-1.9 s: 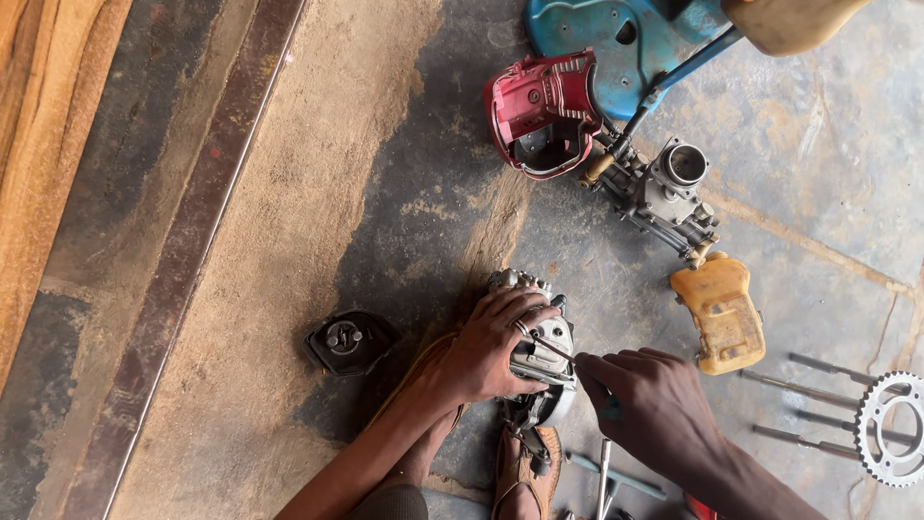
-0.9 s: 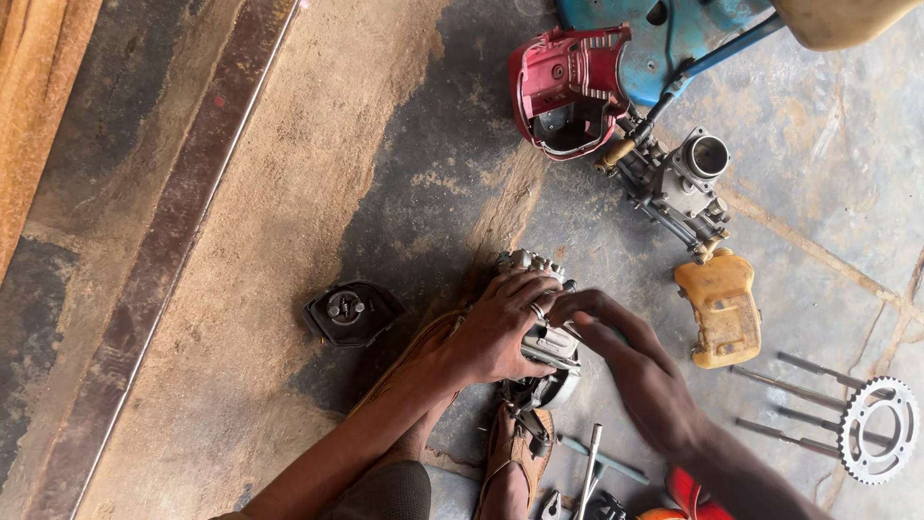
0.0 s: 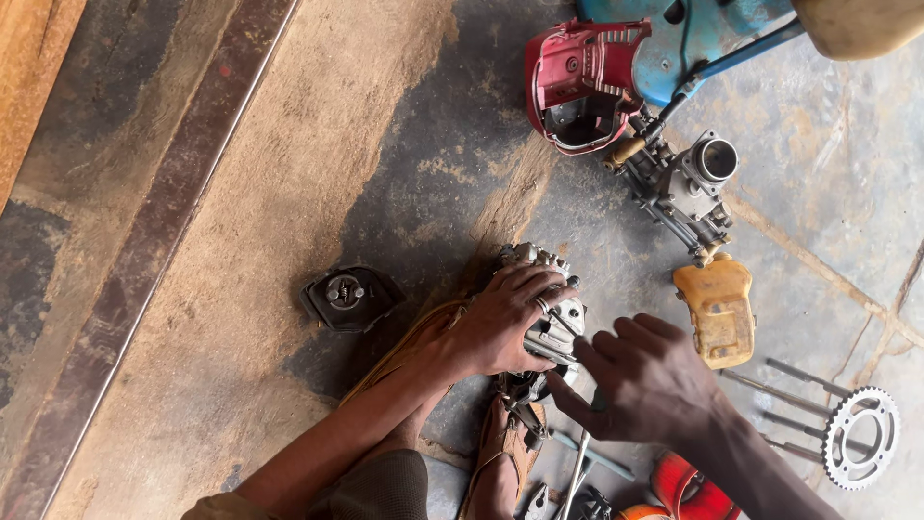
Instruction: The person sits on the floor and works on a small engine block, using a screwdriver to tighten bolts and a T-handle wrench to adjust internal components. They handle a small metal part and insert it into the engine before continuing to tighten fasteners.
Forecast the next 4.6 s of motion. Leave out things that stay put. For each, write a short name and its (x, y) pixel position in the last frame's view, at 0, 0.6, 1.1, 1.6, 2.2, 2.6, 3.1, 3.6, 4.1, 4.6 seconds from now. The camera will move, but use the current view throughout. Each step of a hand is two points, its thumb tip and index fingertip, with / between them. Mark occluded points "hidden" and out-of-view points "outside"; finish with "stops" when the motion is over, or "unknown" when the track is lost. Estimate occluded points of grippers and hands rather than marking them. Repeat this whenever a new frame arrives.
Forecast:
teal T-handle wrench: (572, 331) (583, 342) (569, 324) (580, 335) (586, 433) (585, 411) (585, 415) (541, 418) stops
left hand: (553, 374)/(572, 287) (550, 374)/(572, 285) (553, 372)/(573, 285) (552, 376)/(570, 288) (545, 358)/(543, 282) (497, 381)/(503, 303) (496, 385)/(502, 309) (483, 386)/(489, 305) (487, 390)/(479, 310) (493, 387)/(493, 308)
right hand: (557, 382)/(587, 362) (545, 372)/(591, 387) (583, 327)/(592, 389) (576, 329)/(595, 385) (603, 462)/(580, 415) (594, 439)/(575, 394) (593, 423)/(573, 393) (513, 425)/(536, 429) (506, 415)/(523, 430) (513, 414)/(518, 421)

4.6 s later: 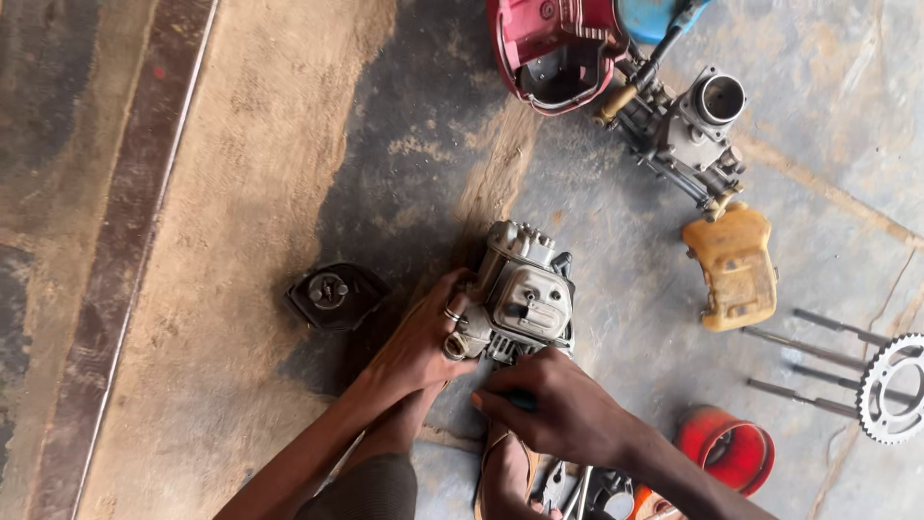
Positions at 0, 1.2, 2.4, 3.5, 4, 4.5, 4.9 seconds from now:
small silver engine block: (520, 298) (519, 284) (518, 282) (523, 285) (518, 288) (506, 270) (540, 262)
teal T-handle wrench: (517, 399) hidden hidden (626, 315) stops
left hand: (481, 357)/(467, 280) (481, 354)/(480, 277) (482, 350)/(482, 282) (485, 360)/(470, 269) (485, 329)/(470, 259) (447, 293)/(452, 258) (468, 269)/(471, 246)
right hand: (482, 401)/(491, 405) (510, 395)/(469, 383) (503, 395)/(467, 371) (584, 330)/(581, 314) (552, 375)/(551, 302) (534, 356)/(563, 292) (551, 331)/(602, 285)

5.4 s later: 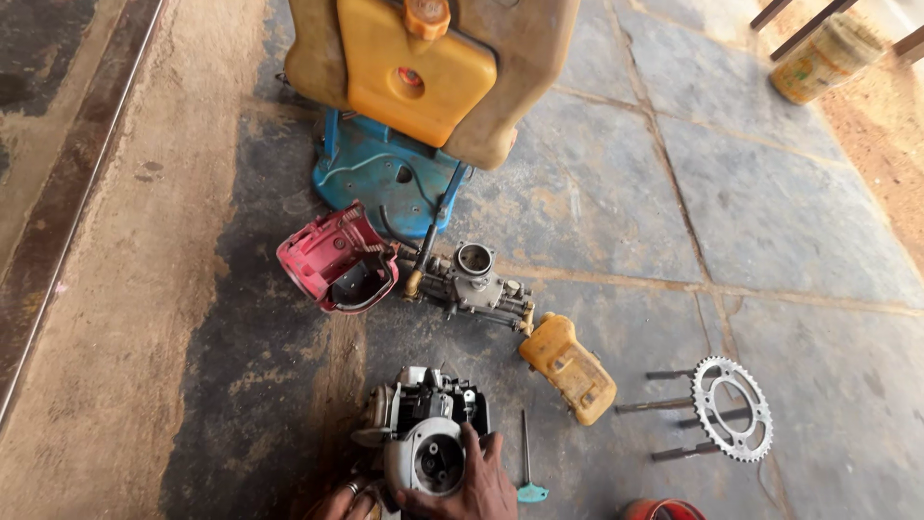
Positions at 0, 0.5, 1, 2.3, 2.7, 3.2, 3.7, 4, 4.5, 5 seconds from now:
small silver engine block: (424, 438) (432, 455) (413, 439) (405, 463) (404, 463) (382, 465) stops
left hand: (384, 495)/(377, 464) outside/(367, 508) (377, 510)/(359, 496) outside outside outside outside outside outside outside/(338, 511)
right hand: (405, 503)/(470, 429) (422, 518)/(477, 434) (417, 495)/(454, 421) (445, 486)/(442, 455) (451, 486)/(451, 451) (461, 490)/(460, 458) (460, 493)/(459, 460) (458, 496)/(456, 463) (448, 483)/(447, 456) outside

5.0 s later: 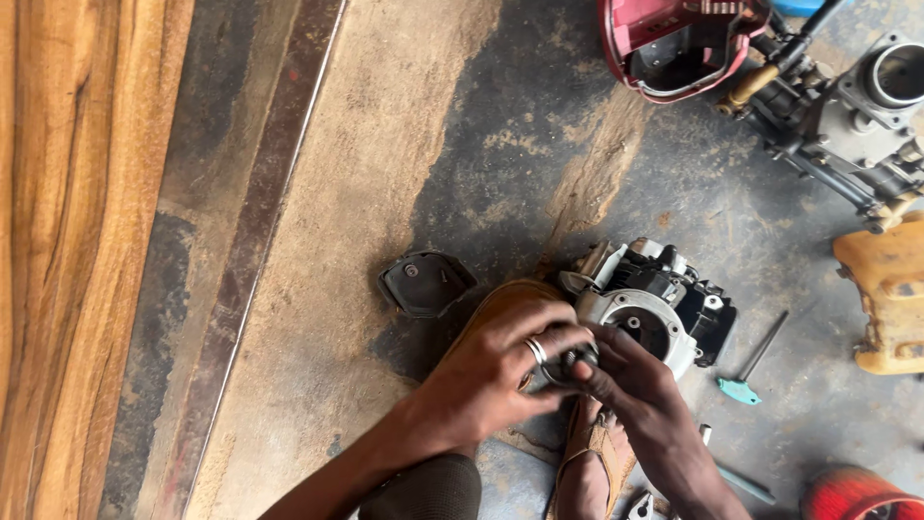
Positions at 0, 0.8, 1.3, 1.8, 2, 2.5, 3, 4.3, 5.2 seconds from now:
round metal clutch with spring and bolts: (569, 361) (643, 392) (632, 393) (634, 390) (638, 390) (637, 400) (644, 416) (636, 418) (652, 431)
left hand: (573, 404)/(592, 339) (410, 287)/(413, 270) (416, 281)/(417, 272) (419, 291)/(420, 280) (489, 322)/(492, 309) (581, 390)/(592, 366) (590, 387)/(597, 372) (591, 411)/(600, 401) (587, 426)/(603, 411)
right hand: (583, 372)/(565, 329) (658, 398)/(643, 373) (640, 399)/(628, 375) (643, 393)/(631, 368) (644, 391)/(628, 366) (618, 410)/(624, 383) (635, 436)/(635, 406) (626, 440)/(630, 394) (634, 442)/(638, 416)

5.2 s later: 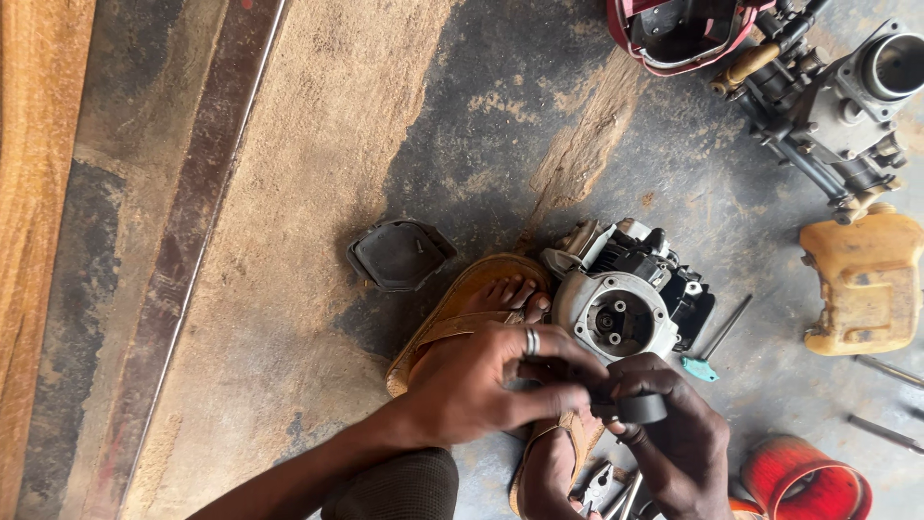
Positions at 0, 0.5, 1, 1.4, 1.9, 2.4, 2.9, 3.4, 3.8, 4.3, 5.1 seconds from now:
round metal clutch with spring and bolts: (631, 407) (591, 434) (580, 459) (576, 453) (574, 449) (572, 420) (568, 394) (567, 387) (560, 382) (560, 368) (574, 363)
left hand: (570, 407)/(586, 391) (577, 391)/(592, 370) (573, 433)/(597, 421) (575, 428)/(585, 414) (570, 428)/(591, 406) (566, 396)/(583, 385) (563, 419)/(585, 361) (552, 414)/(578, 354) (546, 401)/(573, 340) (552, 393)/(573, 338) (566, 386)/(580, 321)
right hand: (609, 417)/(613, 391) (577, 462)/(571, 431) (570, 467)/(560, 442) (562, 475)/(556, 449) (562, 476)/(556, 445) (558, 445)/(558, 408) (556, 418)/(556, 376) (555, 420)/(552, 371) (573, 419)/(577, 358) (589, 394)/(580, 364) (597, 389)/(594, 352)

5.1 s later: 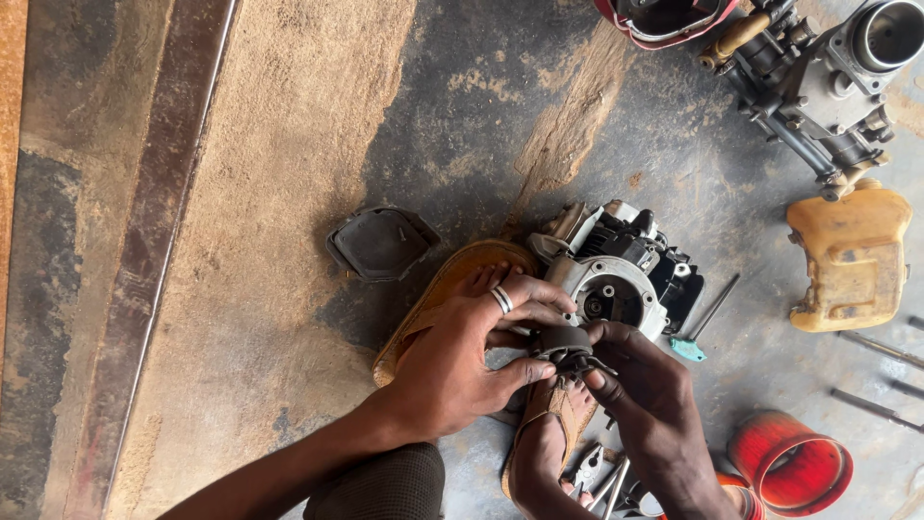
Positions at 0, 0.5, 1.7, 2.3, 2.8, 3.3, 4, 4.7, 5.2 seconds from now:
round metal clutch with spring and bolts: (563, 351) (565, 348) (583, 370) (600, 369) (616, 383) (613, 359) (645, 411) (639, 379) (624, 319)
left hand: (557, 377)/(570, 311) (562, 379)/(569, 336) (576, 396)/(580, 367) (571, 397)/(576, 347) (579, 410)/(596, 363) (580, 365)/(610, 326) (578, 421)/(639, 404) (607, 372)/(634, 354) (614, 319)/(612, 285)
right hand: (586, 375)/(582, 338) (582, 369)/(578, 339) (619, 385)/(627, 352) (631, 389)/(636, 353) (648, 396)/(654, 377) (637, 380)/(653, 359) (662, 437)/(690, 440) (659, 388)/(691, 373) (652, 336)/(652, 295)

